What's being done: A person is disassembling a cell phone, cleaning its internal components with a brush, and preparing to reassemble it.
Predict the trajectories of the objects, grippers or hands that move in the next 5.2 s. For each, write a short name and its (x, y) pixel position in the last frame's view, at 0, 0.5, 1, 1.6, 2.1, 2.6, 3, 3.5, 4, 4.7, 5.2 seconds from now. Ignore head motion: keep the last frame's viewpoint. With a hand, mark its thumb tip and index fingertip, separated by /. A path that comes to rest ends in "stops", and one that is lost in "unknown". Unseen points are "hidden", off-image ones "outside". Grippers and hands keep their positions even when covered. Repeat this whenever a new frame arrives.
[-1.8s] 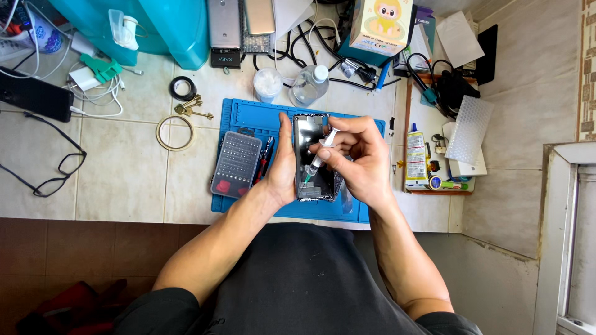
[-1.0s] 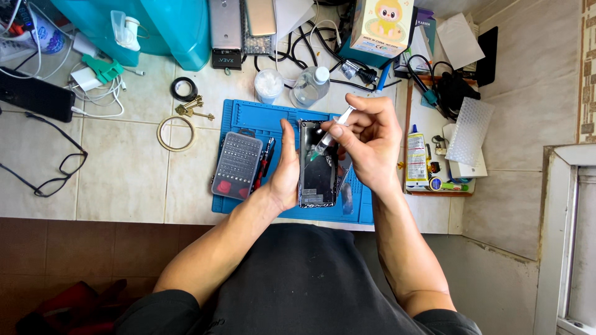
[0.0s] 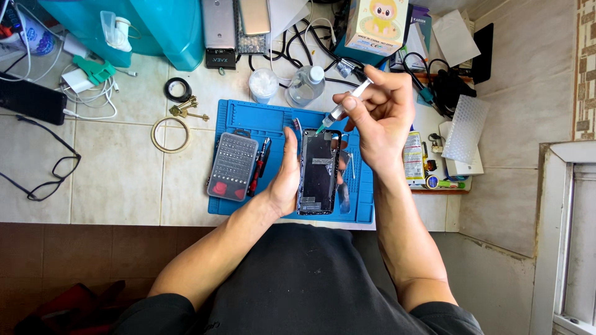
black phone screen assembly: (319, 172) (318, 174) (289, 176) (293, 181) (289, 177) (288, 181) (288, 182) (288, 182) (290, 180) (294, 177) (294, 171)
small syringe with green tip: (344, 105) (354, 97) (367, 128) (323, 171) (332, 149) (326, 140) (328, 136) (324, 141) (354, 144) stops
purple and white toothbrush: (301, 140) (301, 140) (301, 140) (301, 140) (301, 140) (301, 140) (301, 140) (301, 140) (307, 148) (332, 192) (362, 189)
left hand: (286, 129)/(345, 144) (289, 130)/(345, 148) (268, 141)/(307, 152) (277, 154)/(286, 155) (284, 172)/(279, 159) (294, 173)/(298, 168) (309, 181)/(313, 171) (276, 182)/(284, 159) (291, 205)/(298, 160) (305, 187)/(307, 166) (326, 199)/(324, 171)
right hand: (347, 99)/(368, 71) (357, 88)/(381, 71) (376, 131)/(380, 138) (321, 179)/(331, 174) (330, 155)/(335, 148) (330, 144)/(332, 136) (330, 141)/(332, 134) (318, 150)/(327, 146) (306, 157)/(319, 160) (338, 193)/(337, 202) (361, 196)/(354, 200)

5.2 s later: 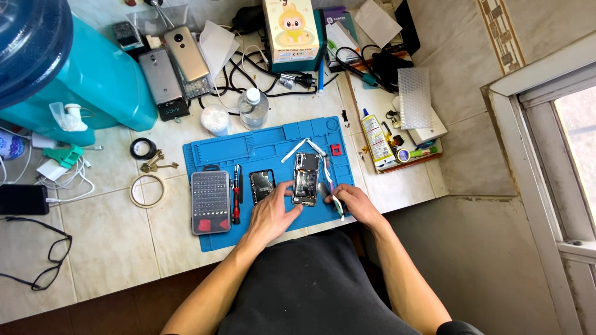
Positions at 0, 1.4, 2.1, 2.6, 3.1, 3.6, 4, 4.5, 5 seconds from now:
black phone screen assembly: (264, 191) (261, 204) (261, 202) (260, 201) (260, 201) (260, 201) (260, 201) (260, 201) (261, 195)
purple and white toothbrush: (332, 187) (320, 180) stops
thin shiny pry tool: (293, 151) (293, 151) (293, 151) (296, 143) (279, 156) (258, 174) (268, 190) (267, 195) (281, 209)
left hand: (300, 207)/(292, 182) (241, 224)/(252, 214) (238, 219)/(248, 210) (244, 214)/(252, 201) (252, 205)/(257, 192) (240, 187)/(248, 198) (263, 197)/(270, 206) (250, 198)/(253, 209) (258, 237)/(260, 179)
right hand: (335, 194)/(330, 200) (239, 189)/(244, 182) (263, 172)/(259, 173) (291, 155)/(289, 158) (271, 160)/(274, 159) (261, 173)/(268, 158) (272, 180)/(271, 187) (272, 203)/(277, 203) (287, 210)/(289, 213)

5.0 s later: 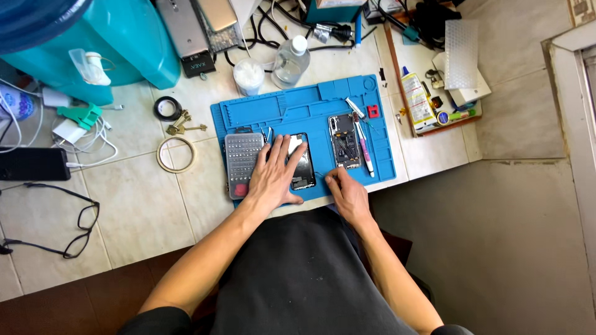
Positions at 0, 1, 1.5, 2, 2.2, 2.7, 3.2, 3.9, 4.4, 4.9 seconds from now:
thin shiny pry tool: (323, 176) (313, 134) (312, 134) (312, 141) (313, 145) (315, 144) (315, 153) (318, 166) stops
left hand: (300, 205)/(304, 144) (303, 197)/(308, 132) stops
right hand: (329, 177)/(330, 180) (313, 134)/(316, 132) (314, 134)/(320, 136) (316, 144)/(318, 144) (316, 147)/(316, 147) (317, 146)/(318, 146) (317, 154)/(319, 154) (320, 165)/(321, 165) (322, 171)/(323, 170) (319, 168)/(327, 169)

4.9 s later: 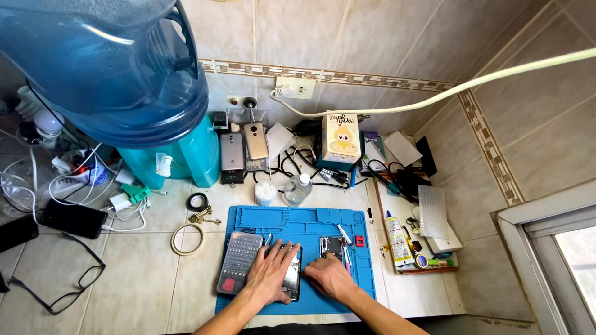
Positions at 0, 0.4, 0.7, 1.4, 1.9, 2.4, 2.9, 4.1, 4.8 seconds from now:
thin shiny pry tool: (304, 274) (304, 264) (304, 256) (305, 245) (304, 253) (306, 244) (305, 248) (306, 266) (304, 266)
right hand: (304, 276)/(311, 279) (307, 276)/(309, 281) (306, 257)/(311, 257) (306, 242)/(310, 244) (306, 253)/(308, 252) (307, 243)/(310, 243) (306, 246)/(309, 247) (306, 267)/(314, 271) (305, 277)/(313, 280)

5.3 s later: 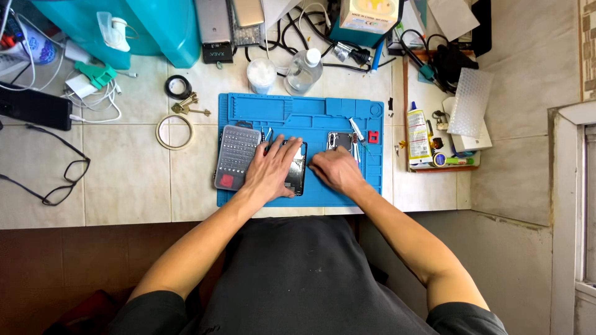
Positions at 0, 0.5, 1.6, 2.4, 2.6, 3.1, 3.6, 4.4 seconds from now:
thin shiny pry tool: (309, 166) (308, 174) (311, 181) (333, 167) (331, 160) (326, 150) (325, 150) (326, 161)
left hand: (290, 198)/(300, 139) (291, 197)/(299, 138) (290, 199)/(293, 139) (307, 181)/(306, 154) (304, 178)/(304, 155) (302, 175)/(304, 151) (303, 176)/(305, 152) (305, 180)/(306, 156)
right hand: (310, 167)/(316, 168) (309, 174)/(315, 174) (313, 179)/(317, 179) (334, 165)/(336, 163) (332, 161)/(333, 159) (328, 149)/(333, 147) (329, 148)/(332, 149) (329, 159)/(333, 160)

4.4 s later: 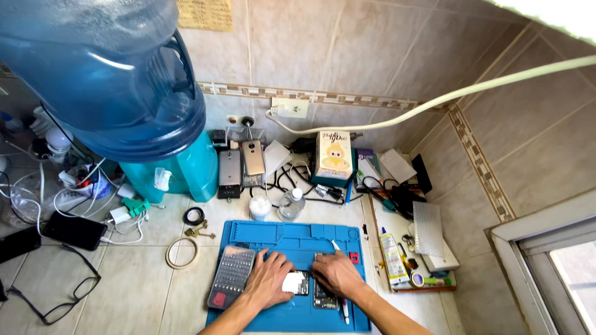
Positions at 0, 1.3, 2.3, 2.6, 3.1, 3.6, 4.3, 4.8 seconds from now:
black phone screen assembly: (288, 282) (289, 277) (290, 273) (292, 267) (287, 281) (285, 283) (287, 278) (286, 277)
thin shiny pry tool: (311, 274) (311, 274) (322, 263) (324, 260) (318, 258) (313, 258) (303, 254) (302, 253)
left hand: (292, 294)/(293, 270) (292, 288)/(293, 267) (300, 280)/(291, 253) (305, 273)/(291, 241) (286, 261)/(295, 238) (296, 282)/(289, 259) (282, 310)/(297, 250) (281, 310)/(295, 248)
right hand: (313, 272)/(317, 273) (313, 273)/(316, 274) (321, 265)/(323, 263) (324, 262)/(326, 259) (319, 260)/(320, 255) (313, 260)/(316, 257) (305, 254)/(308, 253) (305, 254)/(308, 253)

